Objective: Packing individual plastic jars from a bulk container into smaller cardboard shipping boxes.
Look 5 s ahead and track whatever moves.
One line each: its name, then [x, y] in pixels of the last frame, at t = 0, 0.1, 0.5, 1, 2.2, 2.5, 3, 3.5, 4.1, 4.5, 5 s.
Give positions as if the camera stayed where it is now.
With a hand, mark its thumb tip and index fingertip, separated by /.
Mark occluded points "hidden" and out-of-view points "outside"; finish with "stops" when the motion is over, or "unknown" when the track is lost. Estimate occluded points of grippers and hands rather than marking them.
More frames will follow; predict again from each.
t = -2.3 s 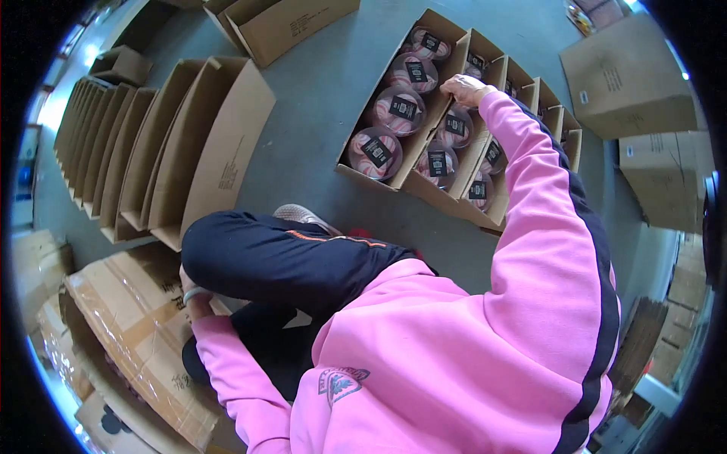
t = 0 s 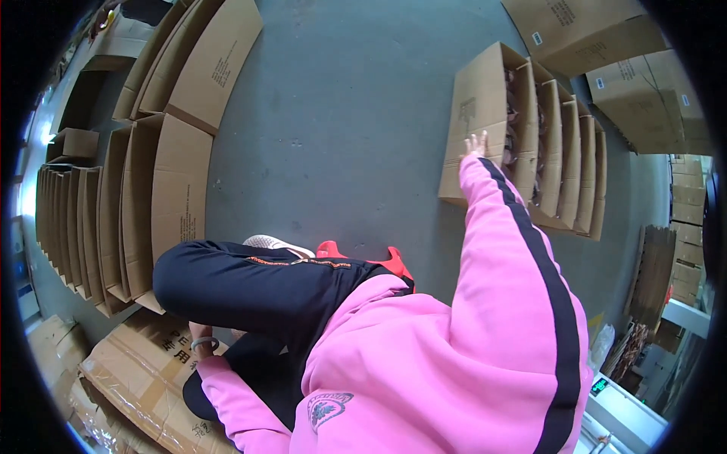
narrow cardboard shipping box: [483, 125] [417, 155] [417, 141] [427, 134] hidden hidden hidden hidden hidden hidden hidden
large worn cardboard bulk box: [142, 380] [142, 380] [142, 380] [142, 380] [142, 380] outside outside outside stops
clear jar of pink-striped balls: hidden hidden hidden hidden hidden outside [178, 451] [164, 404] [149, 386] [148, 444] [143, 192]
left hand: [194, 331]/[186, 325] [177, 364]/[171, 359] [166, 354]/[160, 348] [129, 336]/[120, 327] outside outside [178, 438]/outside [137, 392]/[118, 408] [133, 416]/[129, 400] [150, 445]/[150, 438] [166, 414]/[149, 417]
right hand: [437, 173]/[434, 162] [401, 194]/[401, 184] [395, 214]/[392, 203] [302, 174]/[306, 171] [181, 420]/[155, 415] [240, 326]/[209, 296] [230, 358]/[197, 348] [163, 419]/[117, 448] [177, 384]/[125, 407] unknown

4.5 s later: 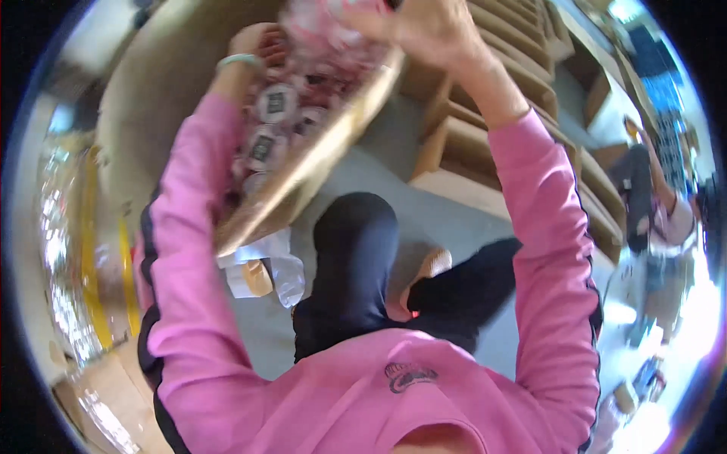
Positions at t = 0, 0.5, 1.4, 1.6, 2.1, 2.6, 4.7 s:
narrow cardboard shipping box: [477, 168] [477, 168] [477, 168] [468, 224] [470, 201] stops
large worn cardboard bulk box: [256, 119] [256, 119] [256, 119] [256, 119] [298, 106] [297, 111] [246, 116]
clear jar of pink-striped balls: [335, 28] [530, 157] [427, 193] [406, 221] hidden hidden [417, 185]
clear jar of pink-striped balls: hidden hidden [339, 60] [339, 60] [371, 67] [360, 77] [519, 211]
left hand: [285, 18]/[288, 22] [291, 52]/[296, 32] [320, 87]/[330, 41] [308, 65]/[320, 24] [346, 97]/[370, 44] [401, 102]/[418, 76] [316, 153]/[303, 127]
right hand: [356, 18]/outside [543, 164]/[577, 126] [420, 214]/[418, 212] [395, 218]/[402, 204] [398, 186]/[417, 174] [378, 229]/[401, 219] [530, 173]/[529, 166]

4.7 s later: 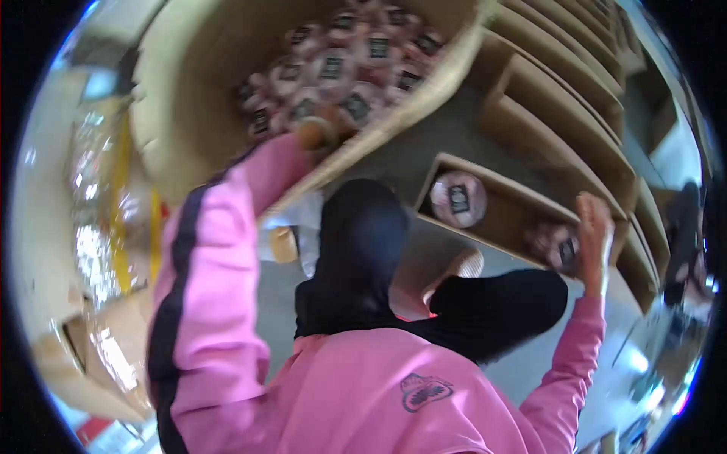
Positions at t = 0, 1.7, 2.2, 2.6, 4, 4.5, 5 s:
large worn cardboard bulk box: [301, 91] [350, 95] [328, 73] [355, 23] [352, 34] [378, 37] [378, 37]
clear jar of pink-striped balls: hidden [325, 76] [460, 129] [595, 230] [523, 217] [523, 217] [474, 200]
clear jar of pink-striped balls: hidden hidden hidden hidden [360, 92] [405, 104] [529, 162]
left hand: [371, 136]/[361, 107] [340, 70]/[351, 21] unknown
right hand: [583, 199]/[583, 190] [437, 181]/[441, 96] [408, 110]/[433, 108] [397, 52]/[367, 44] [356, 163]/[392, 167] [480, 116]/[486, 91] [469, 204]/[478, 170]

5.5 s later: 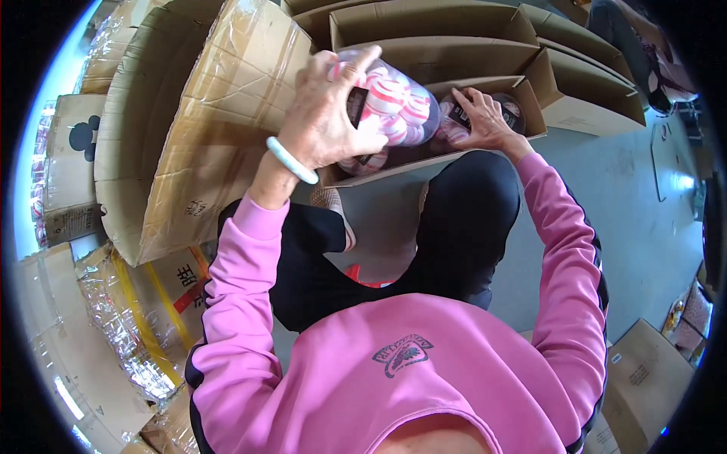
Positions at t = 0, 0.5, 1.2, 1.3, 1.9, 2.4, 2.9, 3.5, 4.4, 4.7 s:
narrow cardboard shipping box: [432, 134] [432, 134] [444, 131] [450, 135] [570, 245] [555, 298] [554, 311] [586, 299] stops
narrow cardboard shipping box: [443, 59] [443, 59] [443, 59] [443, 59] [443, 59] [443, 59] [443, 59] [443, 59] [437, 102] [511, 110]
large worn cardboard bulk box: [204, 131] [204, 131] [204, 131] [204, 131] [204, 131] [204, 131] [204, 131] [204, 131] [226, 113] [223, 124]
clear jar of pink-striped balls: [363, 159] [363, 159] [369, 144] [376, 149] [540, 223] [526, 292] [517, 330] hidden hidden hidden
clear jar of pink-striped balls: [505, 113] [505, 113] [520, 116] [524, 122] [617, 260] [598, 317] [602, 303] hidden hidden hidden
clear jar of pink-striped balls: [457, 117] [463, 116] [470, 121] [474, 127] [593, 247] [574, 306] [576, 309] hidden hidden hidden
clear jar of pink-striped balls: [389, 104] [398, 106] [414, 135] [417, 140] [565, 236] [547, 300] [547, 321] hidden hidden hidden
left hand: [378, 134]/[383, 51] [399, 129]/[411, 62] [333, 126]/[307, 106] [332, 133]/[320, 122] [396, 98]/[404, 91] [325, 70]/[330, 70] [331, 77]/[336, 72] [321, 81]/[324, 62] [249, 154]/[239, 160] [311, 189]/[294, 166]
right hand: [457, 142]/[454, 90] [466, 140]/[463, 89] [468, 165]/[460, 148] [470, 163]/[463, 150] [585, 278]/[583, 273] [495, 318]/[501, 297] [512, 350]/[513, 347] [533, 110]/[536, 86] [436, 80]/[428, 63] [320, 75]/[320, 64]

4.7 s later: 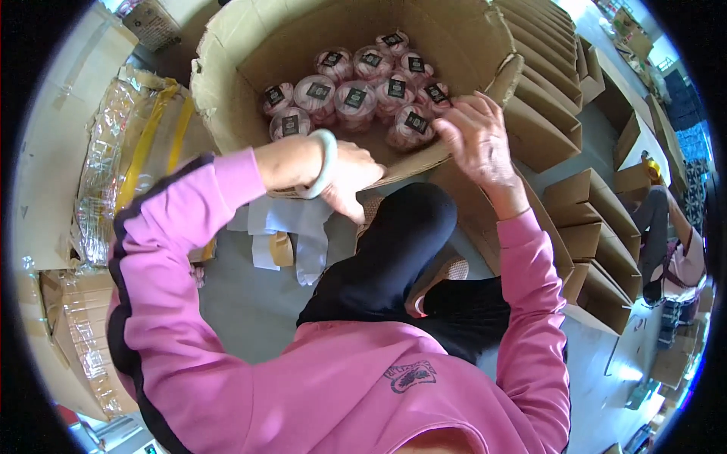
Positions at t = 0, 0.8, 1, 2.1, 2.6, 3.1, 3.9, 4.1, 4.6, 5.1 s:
large worn cardboard bulk box: [352, 96] [372, 136] [369, 138] [351, 70] [386, 89] [387, 69] [368, 121] [368, 110] [364, 76] [350, 79]
clear jar of pink-striped balls: [411, 127] [405, 144] [381, 153] [391, 90] [556, 66] [498, 200] [495, 217] stops
clear jar of pink-striped balls: [435, 96] [435, 96] [435, 96] [435, 96] hidden hidden [396, 162] [395, 161] [366, 68] outside
left hand: [366, 201]/[363, 172] [413, 174]/[438, 157] [404, 176]/[417, 151] [381, 92]/[394, 47] [524, 40]/outside [484, 213]/[536, 192] [368, 169]/[410, 163] [373, 173]/[413, 169] [328, 71]/[360, 16] outside
right hand: [442, 130]/[447, 121] [441, 250]/[465, 247] [435, 254]/[460, 249] [362, 194]/[384, 194] [333, 145]/[358, 133] [321, 143]/[335, 111] [389, 252]/[403, 225] [387, 243]/[401, 217] [359, 151]/[363, 134] [483, 198]/[478, 172]

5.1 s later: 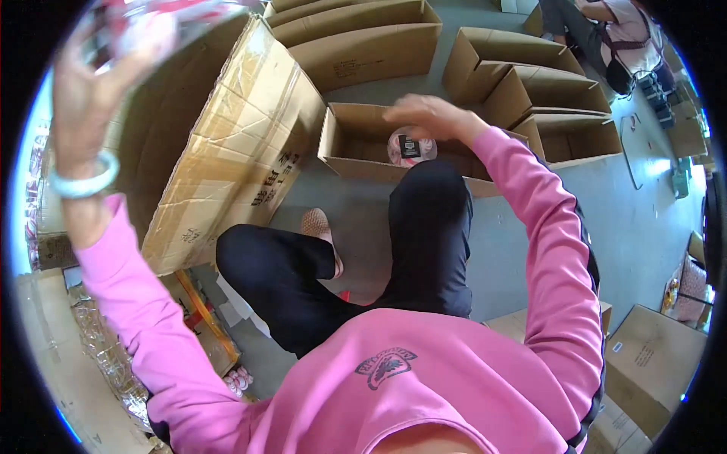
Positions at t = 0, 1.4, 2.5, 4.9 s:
narrow cardboard shipping box: [415, 148] [411, 171] [402, 180] [402, 180]
clear jar of pink-striped balls: [159, 23] [346, 156] [433, 177] [433, 177]
left hand: [142, 43]/outside [338, 181]/[349, 132] [365, 169]/[380, 149] [380, 112]/[386, 45]
right hand: [407, 136]/[384, 117] [515, 181]/[528, 166] [467, 125]/[481, 88] [502, 90]/[500, 73]

